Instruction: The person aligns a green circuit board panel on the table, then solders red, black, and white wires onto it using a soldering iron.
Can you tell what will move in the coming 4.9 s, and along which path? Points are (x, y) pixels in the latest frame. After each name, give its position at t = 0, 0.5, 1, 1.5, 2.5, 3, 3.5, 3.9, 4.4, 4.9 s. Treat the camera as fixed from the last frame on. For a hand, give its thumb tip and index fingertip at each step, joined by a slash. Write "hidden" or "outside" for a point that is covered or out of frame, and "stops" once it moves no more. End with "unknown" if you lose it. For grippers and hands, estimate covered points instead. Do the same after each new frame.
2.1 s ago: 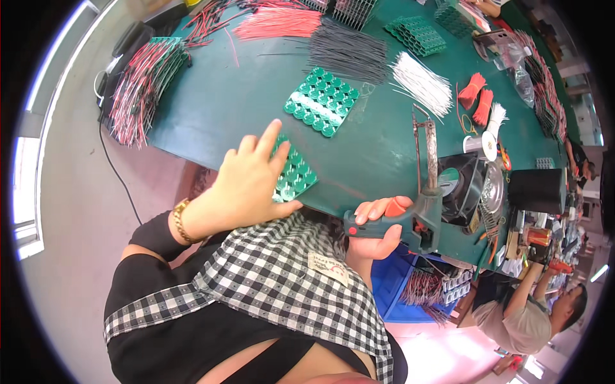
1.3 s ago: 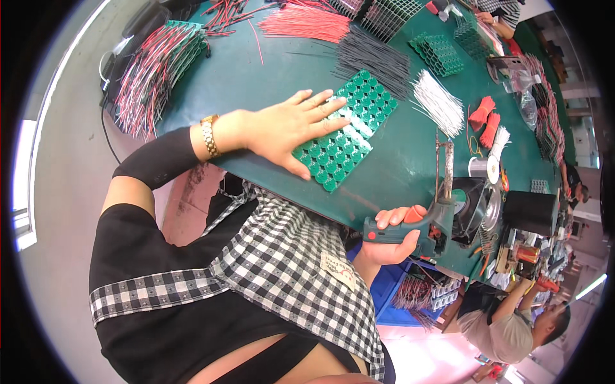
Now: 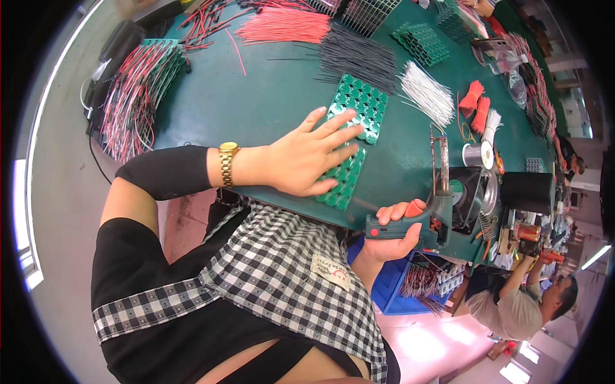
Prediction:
soldering gun with orange trigger: (435, 219) (438, 219) (437, 218) (434, 217) (432, 210) (431, 208) (429, 215) (461, 170) (412, 185) (405, 174)
small bunch of red wires: hidden hidden hidden (281, 26) (299, 53) (305, 58) (312, 63) (297, 74) (291, 84) (293, 87)
left hand: (331, 183)/(354, 148) (234, 67)/(245, 56) (290, 32)/(290, 28) (298, 27)/(293, 21) (301, 86)/(299, 86) (314, 62)/(315, 58) (326, 66)/(325, 62) (315, 79)/(314, 75) (310, 95)/(306, 89) (315, 92)/(312, 86)
right hand: (423, 227)/(418, 201) (423, 228)/(419, 202) (423, 227)/(419, 201) (422, 227)/(416, 202) (413, 224)/(409, 197) (410, 223)/(406, 197) (398, 229)/(404, 203) (416, 190)/(421, 155) (369, 208)/(377, 177) (371, 200)/(373, 178)

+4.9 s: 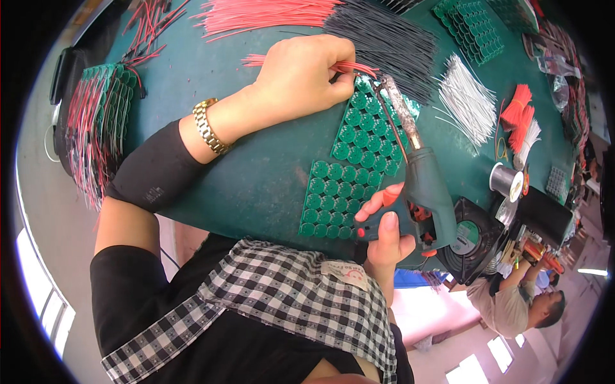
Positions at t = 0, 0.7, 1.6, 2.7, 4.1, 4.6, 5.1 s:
soldering gun with orange trigger: (429, 192) (426, 181) (441, 182) (431, 182) (443, 190) (438, 181) (449, 207)
left hand: (343, 72)/(341, 66) (346, 71)/(340, 65) (348, 63)/(344, 55) (345, 73)/(341, 63) (350, 68)/(344, 60) outside (353, 81)/(354, 74)
right hand: (387, 214)/(394, 185) (382, 202)/(385, 188) (397, 193)/(410, 163) (392, 200)/(399, 180) (403, 198)/(414, 175) (395, 189)/(410, 168) (411, 211)/(419, 184)

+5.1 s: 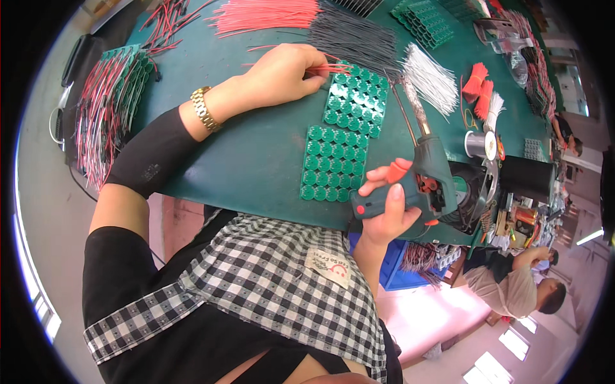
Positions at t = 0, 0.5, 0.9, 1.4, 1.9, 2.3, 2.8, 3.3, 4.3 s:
soldering gun with orange trigger: (432, 173) (406, 169) (396, 165) (389, 162) (409, 180) (413, 190) (431, 205) (398, 184) (382, 180)
small bunch of red wires: (298, 69) (303, 69) (304, 66) (306, 67) (306, 66) (305, 64) (307, 57) (299, 81) (301, 83)
left hand: (321, 80)/(322, 73) (329, 81)/(327, 74) (325, 82)/(322, 77) (324, 81)/(322, 75) (325, 80)/(323, 75) (328, 81)/(322, 76) (320, 60)/(330, 53) (319, 92)/(314, 84) (321, 90)/(315, 83)
right hand: (397, 184)/(398, 159) (368, 189)/(377, 165) (361, 185)/(367, 165) (357, 182)/(361, 167) (369, 194)/(378, 171) (380, 206)/(383, 181) (397, 226)/(406, 190) (361, 208)/(366, 174) (342, 205)/(348, 189)

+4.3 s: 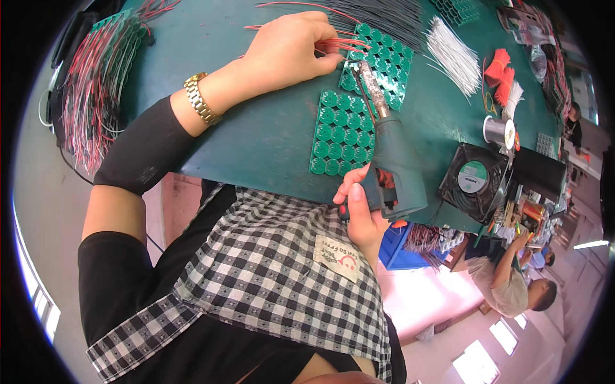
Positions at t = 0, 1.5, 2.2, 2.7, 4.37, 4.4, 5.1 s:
soldering gun with orange trigger: (399, 161) (409, 188) (401, 184) (400, 183) (406, 207) (405, 205) (401, 212)
small bunch of red wires: (309, 46) (299, 67) (296, 72) (296, 74) (296, 71) (296, 71) (276, 87)
left hand: (333, 55)/(325, 47) (320, 71)/(317, 65) (317, 76)/(313, 70) (318, 76)/(313, 72) (322, 76)/(310, 72) (323, 76)/(311, 71) (302, 89)/(295, 83)
right hand: (352, 187)/(359, 168) (361, 207)/(377, 173) (356, 204)/(367, 178) (354, 204)/(366, 180) (366, 230)/(379, 187) (366, 230)/(379, 186) (362, 235)/(377, 191)

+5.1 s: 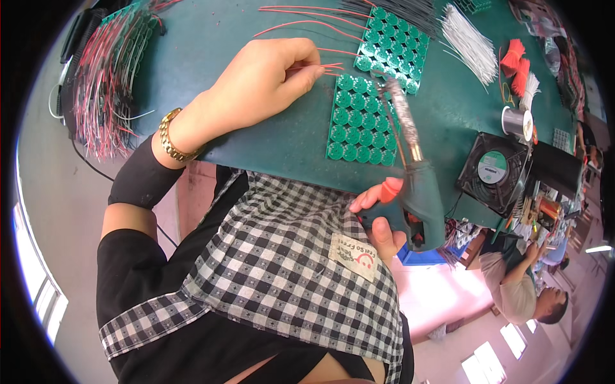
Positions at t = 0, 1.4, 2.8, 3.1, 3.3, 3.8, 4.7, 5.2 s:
soldering gun with orange trigger: (422, 200) (409, 192) (408, 195) (409, 196) (409, 195) (409, 197) (421, 208) (406, 211)
small bunch of red wires: (290, 69) (295, 72) (293, 71) (292, 71) (291, 71) (292, 73) (288, 94) (290, 98)
right hand: (381, 223)/(396, 177) (383, 228)/(376, 179) (377, 229)/(375, 173) (385, 234)/(381, 170) (385, 237)/(380, 170) (384, 232)/(378, 173) (387, 228)/(393, 189) (370, 224)/(379, 190)

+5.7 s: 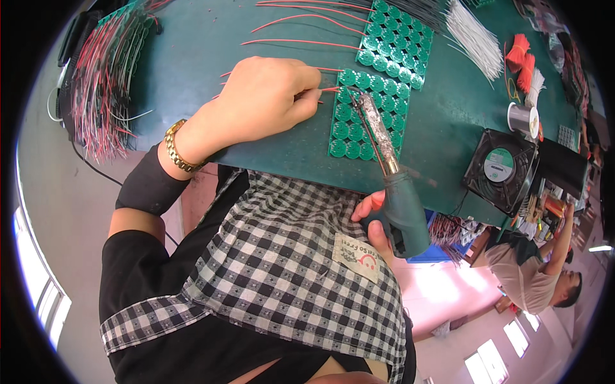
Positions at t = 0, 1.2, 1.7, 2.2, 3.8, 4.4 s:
soldering gun with orange trigger: (406, 211) (416, 212) (422, 224) (411, 227) (406, 232) (407, 237)
small bunch of red wires: (283, 94) (277, 93) (281, 103) (286, 115) (291, 109) (288, 114)
left hand: (311, 91)/(299, 91) (312, 93)/(301, 92) (266, 24)/(256, 23) (313, 114)/(307, 112) (318, 109)/(309, 108) (323, 118)/(324, 114)
right hand: (371, 224)/(374, 193) (381, 224)/(391, 185) (389, 232)/(401, 193) (378, 233)/(383, 202) (369, 233)/(382, 204) (373, 238)/(387, 208)

